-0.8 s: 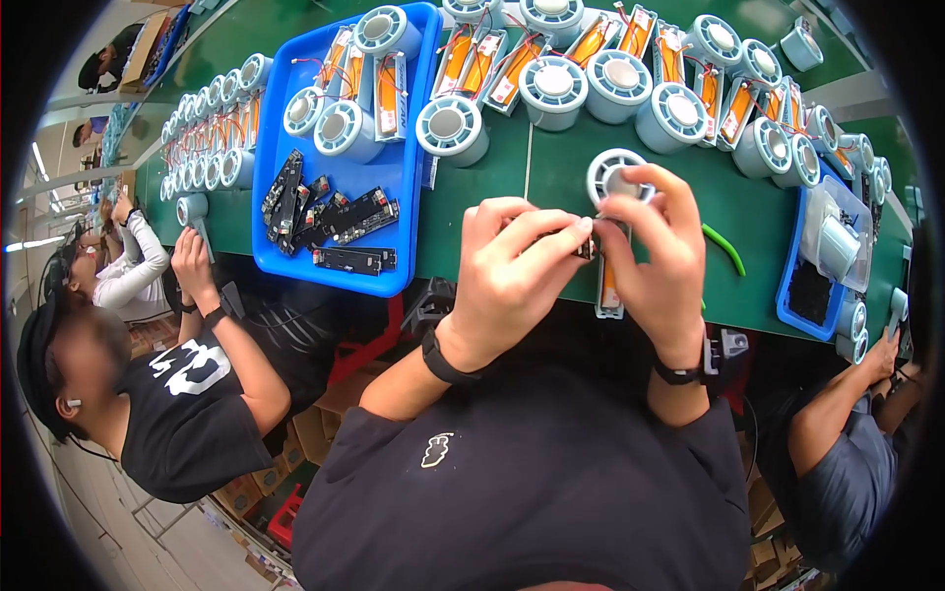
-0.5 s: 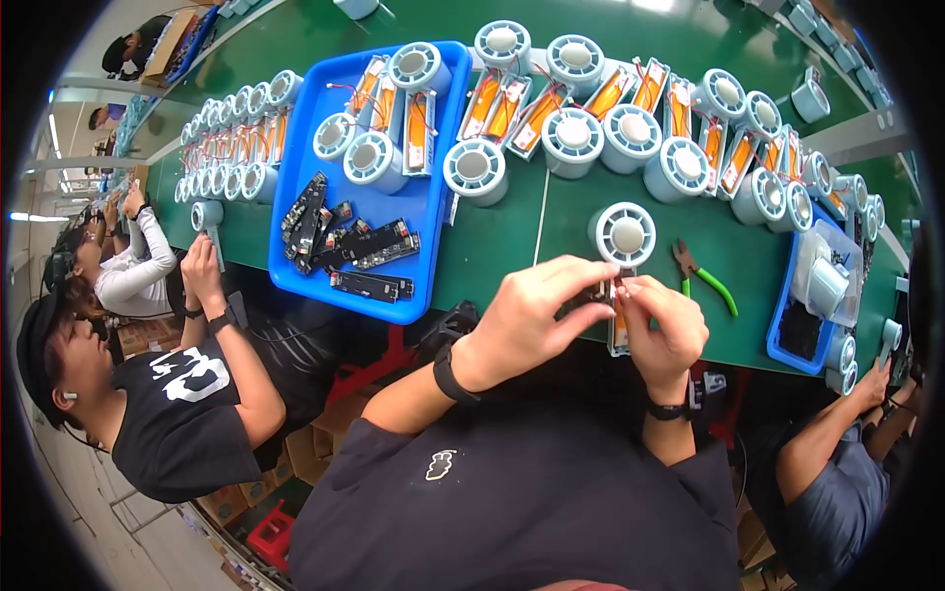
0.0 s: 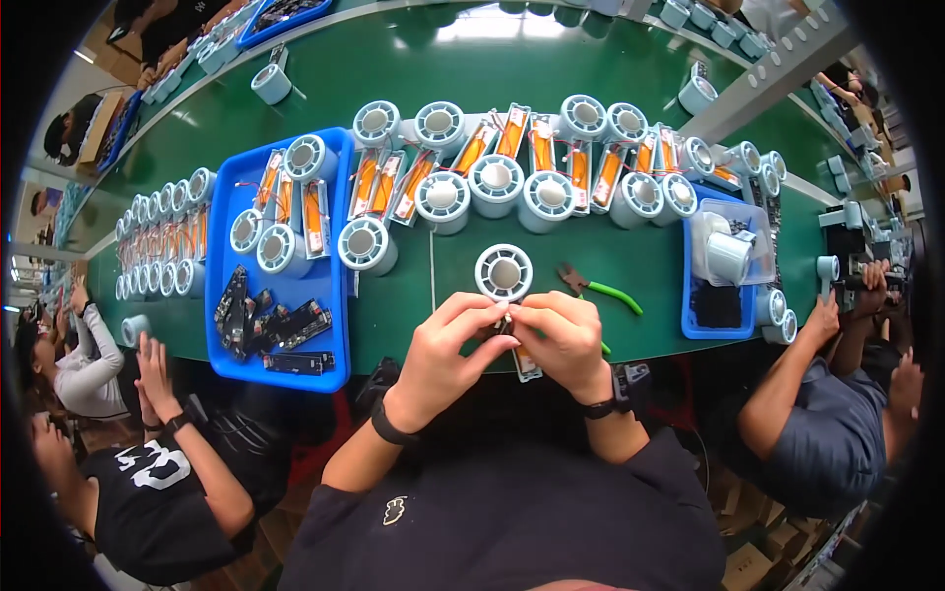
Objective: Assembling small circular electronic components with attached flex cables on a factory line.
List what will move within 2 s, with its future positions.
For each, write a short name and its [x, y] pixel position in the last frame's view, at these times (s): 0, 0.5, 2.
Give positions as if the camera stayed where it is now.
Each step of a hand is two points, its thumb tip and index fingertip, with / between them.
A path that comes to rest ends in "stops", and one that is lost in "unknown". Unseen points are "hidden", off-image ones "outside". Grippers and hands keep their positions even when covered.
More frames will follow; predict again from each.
small black circuit board: [492, 329] [476, 324] [462, 289]
left hand: [507, 342]/[508, 309] [495, 331]/[495, 304] [473, 313]/[470, 273]
right hand: [513, 319]/[514, 309] [501, 315]/[509, 310] [493, 309]/[498, 301]

